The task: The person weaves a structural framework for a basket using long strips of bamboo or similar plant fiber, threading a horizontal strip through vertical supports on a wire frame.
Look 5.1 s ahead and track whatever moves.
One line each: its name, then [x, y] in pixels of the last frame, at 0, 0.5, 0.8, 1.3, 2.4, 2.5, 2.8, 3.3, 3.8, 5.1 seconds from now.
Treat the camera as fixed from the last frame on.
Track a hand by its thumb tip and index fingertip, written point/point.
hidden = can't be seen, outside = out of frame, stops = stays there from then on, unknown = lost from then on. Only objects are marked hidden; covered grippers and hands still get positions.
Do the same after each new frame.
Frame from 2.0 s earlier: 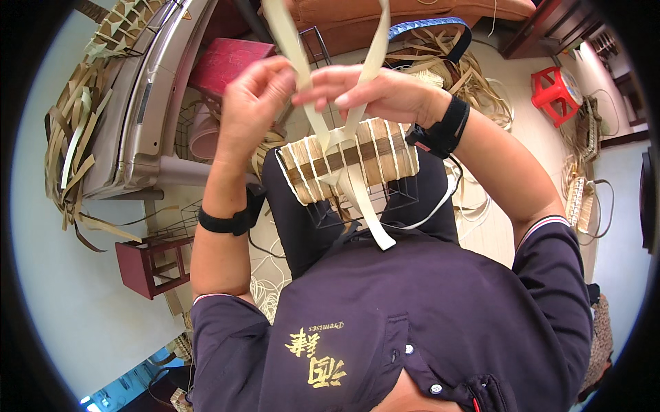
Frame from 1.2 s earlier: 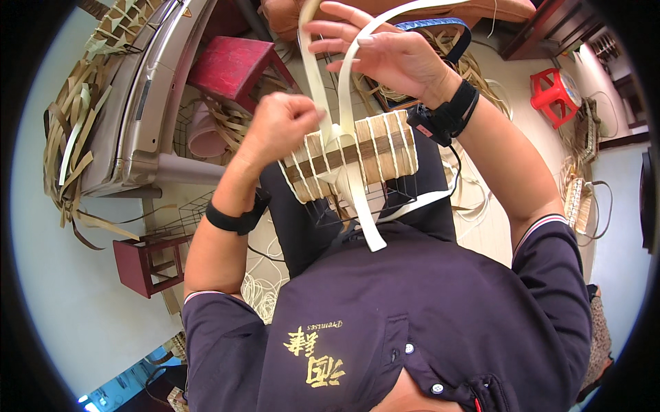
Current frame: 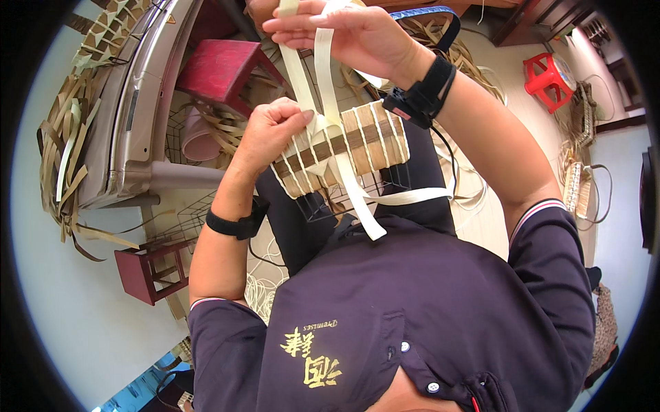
long cream fiber strip: [297, 72] [260, 89] [291, 81] [273, 76] [300, 101] [299, 97] [277, 88] [265, 84] [262, 80] [350, 191]
left hand: [309, 115]/[307, 123] [235, 74]/[246, 70] [312, 117]/[313, 119] [274, 82]/[279, 92] [306, 100]/[291, 118] [306, 100]/[292, 117] [263, 58]/[263, 66] [248, 49]/[254, 60] [237, 47]/[241, 56] [215, 38]/[229, 40]
right hand: [313, 14]/[277, 12] [360, 129]/[363, 121] [405, 220]/[389, 200] [392, 226]/[386, 220] [383, 228]/[375, 231] [383, 229]/[376, 232] [371, 216]/[374, 229] [395, 227]/[392, 228] [377, 215]/[376, 231] [365, 196]/[345, 181]

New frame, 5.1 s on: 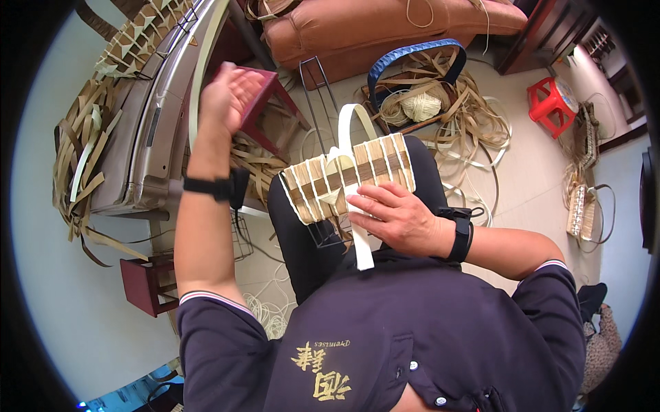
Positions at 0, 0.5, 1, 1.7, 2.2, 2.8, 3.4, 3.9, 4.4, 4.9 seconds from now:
long cream fiber strip: [358, 221] [356, 221] [359, 221] [401, 209] [391, 206] [371, 211] [380, 205] [368, 196] [371, 190] [358, 156]
left hand: [234, 68]/[247, 71] [339, 196]/[333, 167] [339, 199]/[346, 175] [366, 212]/[365, 211] [372, 222]/[367, 215] [371, 223]/[362, 212] [374, 220]/[371, 212] [370, 226]/[364, 214] [370, 214]/[359, 208] [368, 212]/[354, 190]
right hand: [372, 226]/[354, 213] [370, 251]/[357, 241] [378, 251]/[369, 248] [452, 219]/[433, 193] [403, 196]/[405, 195] [379, 201]/[378, 198] [385, 199]/[378, 191] [378, 214]/[379, 207] [369, 156]/[366, 145] [357, 132]/[360, 125]

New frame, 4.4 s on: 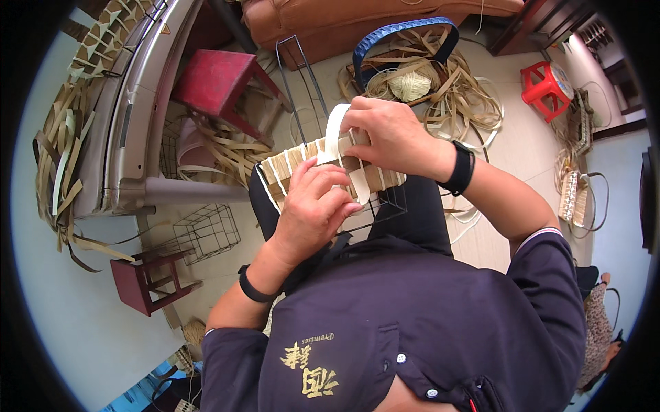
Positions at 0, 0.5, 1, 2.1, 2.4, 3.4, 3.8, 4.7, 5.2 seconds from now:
long cream fiber strip: [358, 180] [343, 143] [346, 123] [280, 103] [309, 95] [366, 192] [366, 218] [350, 228] [343, 230]
left hand: [357, 207]/[345, 200] [355, 204]/[340, 181] [346, 195]/[342, 182] [333, 192]/[330, 181] [339, 198]/[332, 184] [347, 213]/[346, 207] [367, 254]/[364, 241] [330, 229]/[348, 212] [338, 224]/[355, 211]
right hand: [355, 143]/[352, 131] [341, 116]/[345, 110] [340, 86]/[349, 97] [314, 146]/[306, 142] [323, 133]/[309, 133] [381, 190]/[381, 183] [334, 123]/[348, 118] [334, 95]/[344, 100] [332, 94]/[344, 99]

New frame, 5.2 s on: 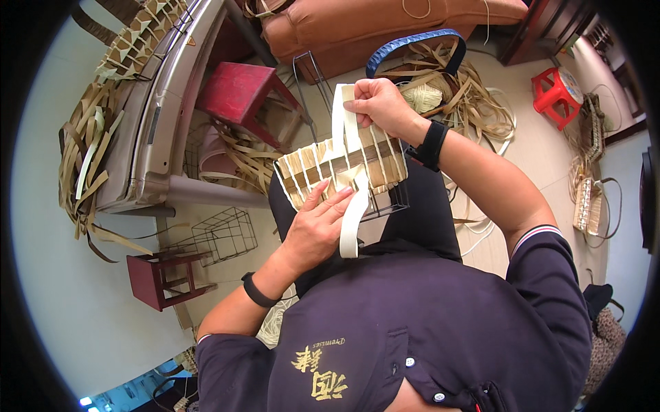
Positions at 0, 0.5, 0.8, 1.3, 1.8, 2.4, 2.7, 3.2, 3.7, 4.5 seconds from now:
long cream fiber strip: [351, 227] [331, 254] [333, 251] [344, 193] [455, 273] [484, 353] [505, 360] [529, 365] [539, 306] [545, 209]
left hand: [346, 220]/[362, 208] [337, 241]/[364, 212] [331, 227]/[359, 205] [352, 293]/[380, 275] [346, 220]/[359, 208] [340, 210]/[356, 198] [377, 289]/[388, 284] [346, 204]/[354, 201] [348, 242]/[354, 234] [365, 105]/[367, 95]
right hand: [342, 102]/[353, 107] [342, 103]/[354, 106] [344, 103]/[354, 107] [344, 104]/[354, 109] [344, 105]/[353, 109] [344, 104]/[353, 108] [345, 106]/[355, 110] [346, 105]/[353, 106] [346, 106]/[356, 109] [356, 117]/[363, 118]

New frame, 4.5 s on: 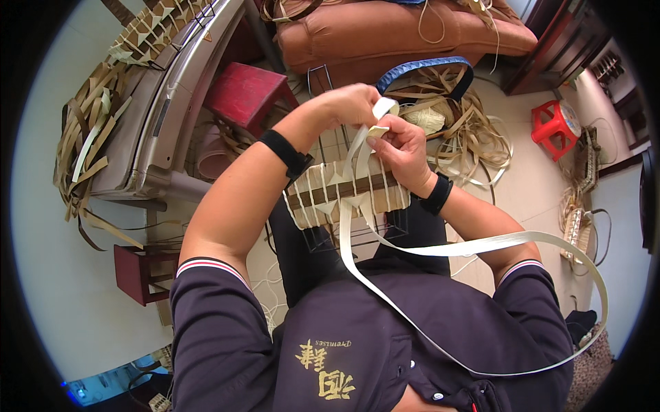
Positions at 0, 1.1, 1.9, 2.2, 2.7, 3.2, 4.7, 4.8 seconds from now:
long cream fiber strip: [536, 239] [530, 239] [534, 248] [486, 367] [455, 234] [528, 238] [414, 248] [415, 249]
left hand: [377, 127]/[379, 116] [348, 232]/[361, 226] [388, 301]/[415, 248] [385, 268]/[392, 260] [383, 274]/[400, 242] [421, 372]/[454, 337] [360, 207]/[350, 199] [360, 207]/[350, 199]
right hand: [370, 138]/[376, 139] [364, 132]/[371, 136] [439, 337]/[424, 333] [497, 310]/[473, 309] [466, 341]/[446, 350] [405, 306]/[386, 297] [458, 289]/[453, 285] [453, 267]/[448, 262]

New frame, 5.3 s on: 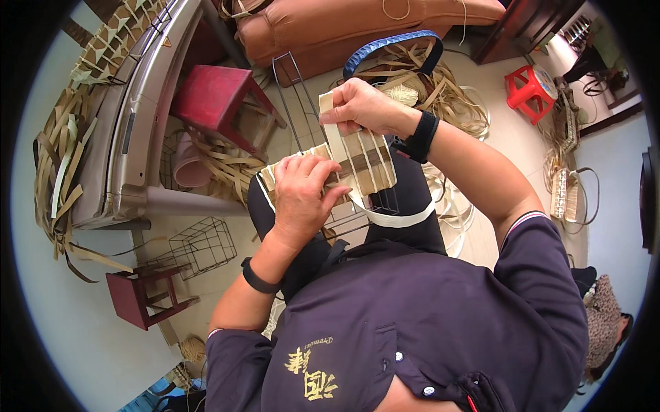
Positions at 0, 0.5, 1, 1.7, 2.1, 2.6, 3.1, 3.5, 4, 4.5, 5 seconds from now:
long cream fiber strip: [334, 139] [337, 135] [332, 133] [331, 134] [329, 131] [322, 96] [321, 93] [297, 61] [305, 39] outside outside
left hand: [345, 188]/[334, 174] [328, 154]/[321, 149] [325, 128]/[319, 124] [324, 129]/[320, 128] [312, 116]/[317, 112] [323, 145]/[331, 142] [325, 129]/[329, 138] [265, 10]/[276, 8] [316, 44]/[323, 37] unknown
right hand: [322, 122]/[333, 125] [337, 112]/[329, 117] [338, 123]/[330, 127] [335, 116]/[327, 121] [333, 132]/[328, 135] [319, 60]/[313, 59] [319, 55]/[313, 48] [320, 121]/[321, 126] outside unknown

